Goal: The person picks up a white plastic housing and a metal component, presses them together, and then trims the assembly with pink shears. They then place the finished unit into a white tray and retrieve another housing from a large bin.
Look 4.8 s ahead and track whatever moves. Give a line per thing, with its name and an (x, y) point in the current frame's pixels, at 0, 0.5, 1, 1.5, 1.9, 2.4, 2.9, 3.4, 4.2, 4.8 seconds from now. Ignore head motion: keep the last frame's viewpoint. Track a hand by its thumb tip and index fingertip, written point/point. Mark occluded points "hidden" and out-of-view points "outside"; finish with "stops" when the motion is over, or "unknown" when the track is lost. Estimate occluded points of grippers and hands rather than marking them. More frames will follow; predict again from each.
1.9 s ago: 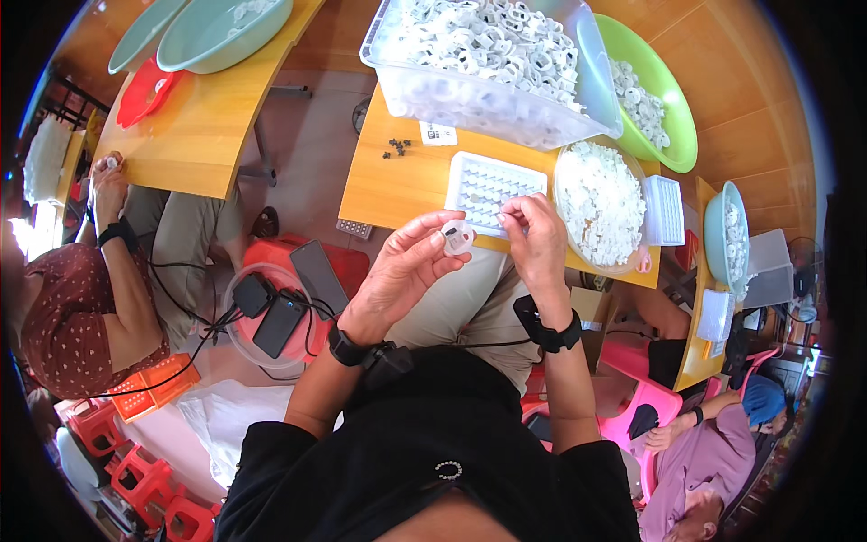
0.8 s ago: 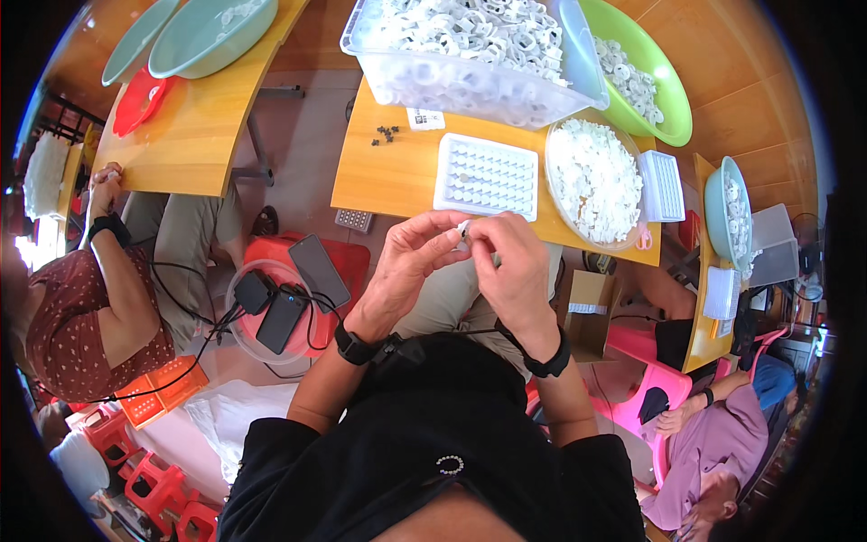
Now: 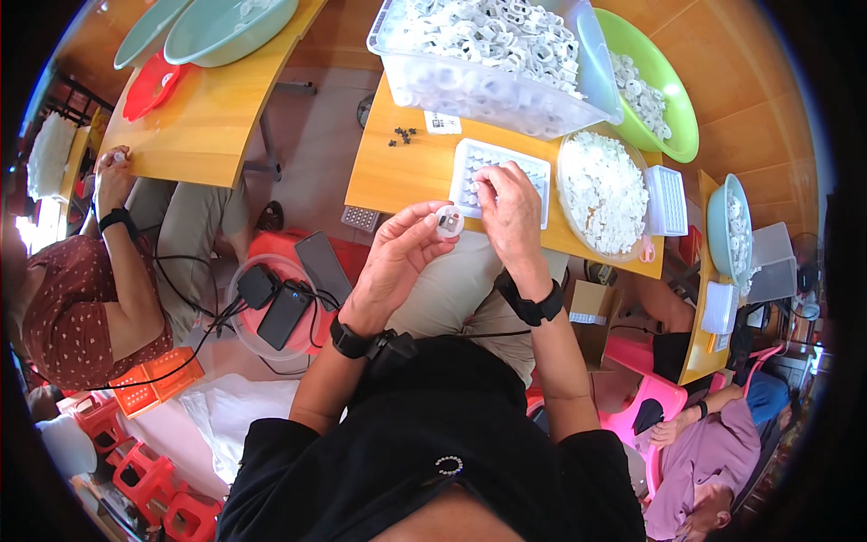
round white plastic housing: (448, 222) (459, 224) (465, 231) (468, 232) (476, 234) (482, 242) (498, 242) (496, 238) (491, 241) (515, 252)
small white plastic cap: hidden hidden hidden hidden hidden hidden hidden hidden (606, 218) (535, 254)
silver button cell: (475, 182) (463, 221) (469, 228) (472, 231) hidden hidden hidden hidden hidden hidden
left hand: (428, 219)/(444, 206) (441, 222)/(454, 210) (450, 230)/(461, 215) (454, 233)/(464, 216) (461, 234)/(474, 219) (474, 241)/(485, 228) (484, 237)/(497, 228) (479, 231)/(490, 220) (476, 236)/(489, 225) (500, 245)/(512, 236)
right hand: (481, 185)/(482, 180) (474, 227)/(475, 215) (480, 234)/(480, 224) (480, 239)/(483, 227) (486, 242)/(487, 230) (493, 245)/(496, 239) (509, 238)/(518, 231) (594, 234)/(599, 226) (609, 225)/(609, 209) (541, 260)/(542, 241)

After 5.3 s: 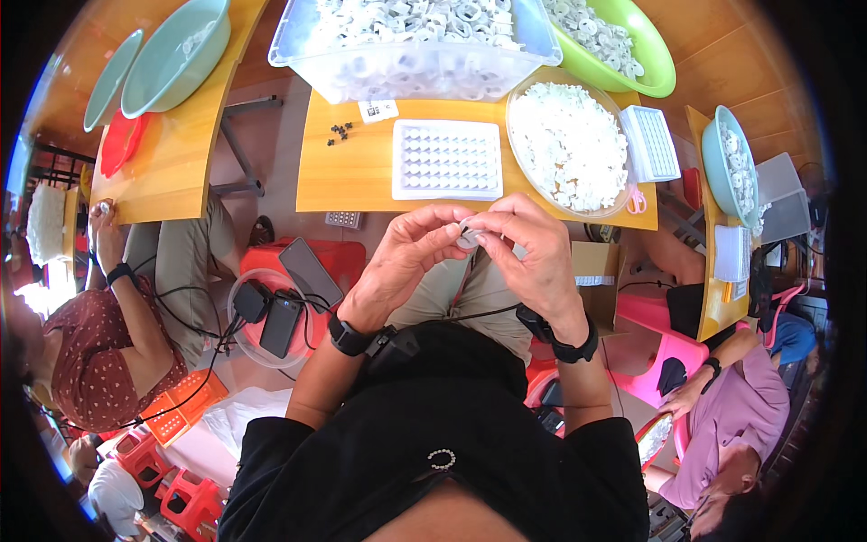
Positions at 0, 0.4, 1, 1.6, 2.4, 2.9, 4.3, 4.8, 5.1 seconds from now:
round white plastic housing: (467, 234) (468, 237) (466, 233) (461, 236) (468, 225) (468, 233) (466, 223) (529, 75) (556, 3)
left hand: (449, 228)/(466, 213) (454, 232)/(468, 218) (458, 228)/(461, 221) (461, 235)/(464, 229) (459, 240)/(467, 213) (450, 247)/(470, 225) (453, 228)/(455, 207) (373, 191)/(373, 175) (369, 185)/(368, 168)
right hand: (485, 237)/(475, 222) (484, 238)/(478, 227) (484, 233)/(490, 219) (472, 236)/(476, 232) (474, 231)/(482, 213) (471, 244)/(479, 229) (480, 224)/(484, 215) (581, 81)/(577, 69) (552, 97)/(547, 92)

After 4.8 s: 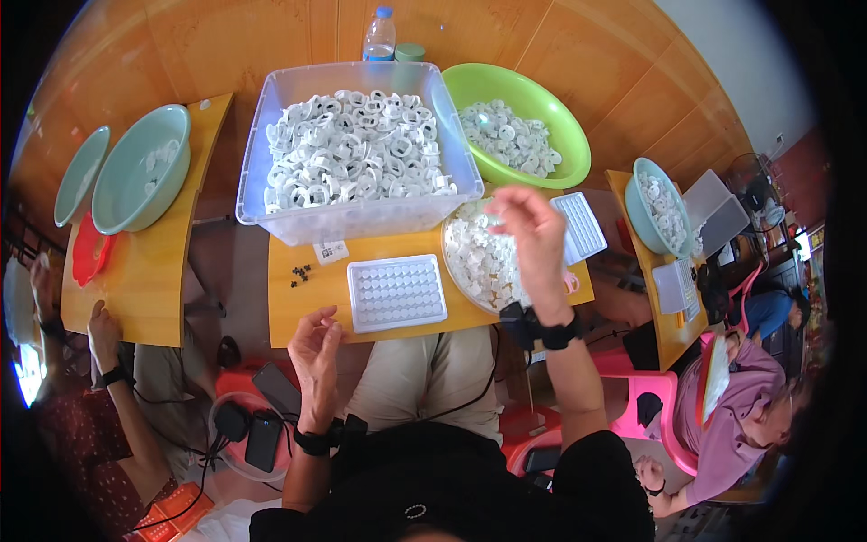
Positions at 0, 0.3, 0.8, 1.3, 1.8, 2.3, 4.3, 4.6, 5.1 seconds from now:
round white plastic housing: (457, 197) (476, 119) (476, 119) (477, 105) (469, 237) (413, 355) (432, 329) (421, 330) (404, 330)
left hand: (337, 324)/(334, 310) (332, 317)/(329, 302) (333, 310)/(331, 307) (334, 307)/(333, 302) (345, 312)/(345, 297) (415, 329)/(411, 312) outside/(566, 464) outside/(417, 467) (353, 325)/(335, 288)
right hand: (500, 204)/(497, 193) (478, 222)/(473, 217) (476, 122)/(466, 113) (482, 111)/(478, 101) (482, 228)/(472, 210) (440, 329)/(429, 320) (433, 317)/(430, 307) (428, 326)/(425, 314) (408, 327)/(408, 320)

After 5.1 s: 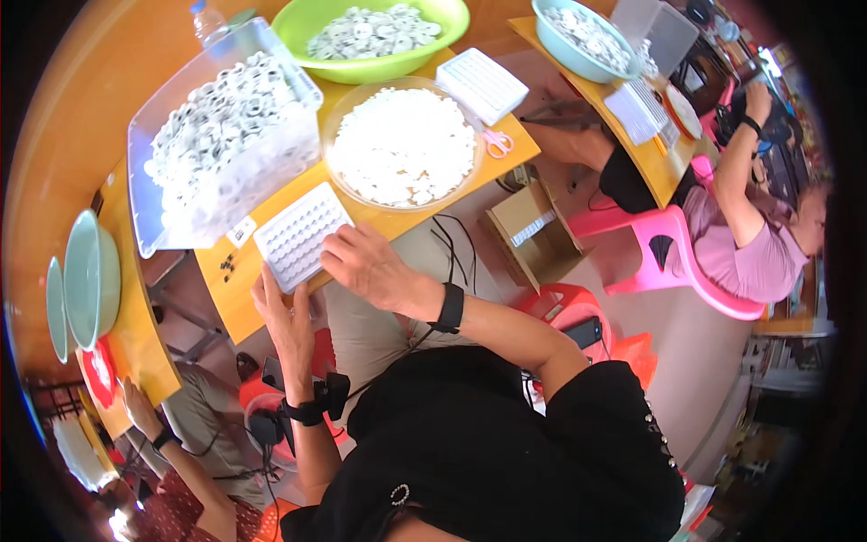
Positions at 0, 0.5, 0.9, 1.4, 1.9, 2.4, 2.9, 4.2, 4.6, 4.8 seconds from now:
round white plastic housing: (313, 269) (290, 284) hidden hidden hidden hidden hidden hidden hidden hidden
empty white grid tray: (305, 237) (288, 241) (314, 279) (521, 95) (489, 85) (485, 84) (480, 86) hidden (468, 90) (468, 90)
left hand: (296, 289)/(264, 263) (239, 289)/(236, 266) (263, 309)/(248, 279) (251, 277)/(240, 263) (254, 277)/(247, 267) (252, 279)/(247, 270) (252, 280)/(247, 271) (264, 271)/(256, 260) stops
right hand: (340, 267)/(336, 260) (310, 279)/(314, 275) (317, 264)/(310, 230) (530, 77)/(535, 68) (498, 68)/(502, 62) (488, 64)/(494, 47) (477, 75)/(486, 56) (372, 64)/(366, 52) (252, 153)/(236, 141) (262, 154)/(254, 148)

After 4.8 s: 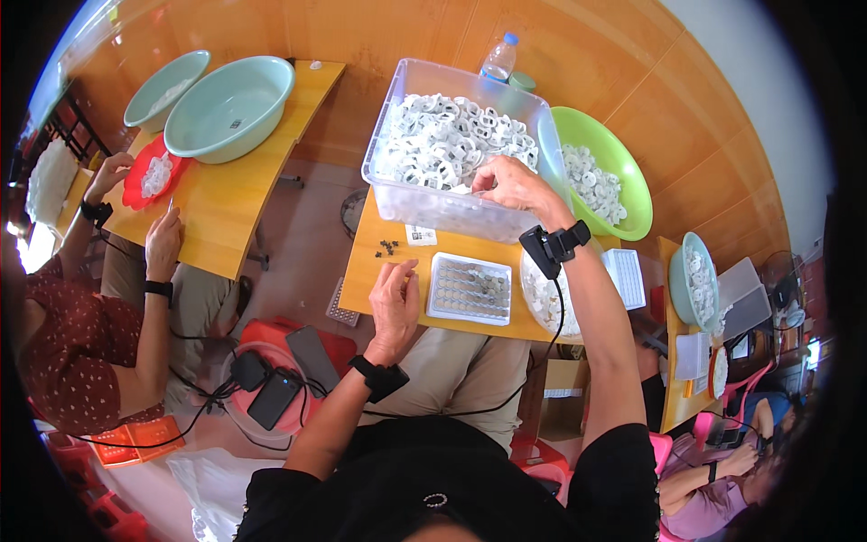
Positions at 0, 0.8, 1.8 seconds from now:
round white plastic housing: (478, 191) (503, 237) (471, 340)
left hand: (412, 276)/(414, 263) (404, 272)/(406, 259) (460, 333)/(464, 327)
right hand: (482, 200)/(478, 189) (509, 250)/(513, 229) (467, 358)/(482, 324)

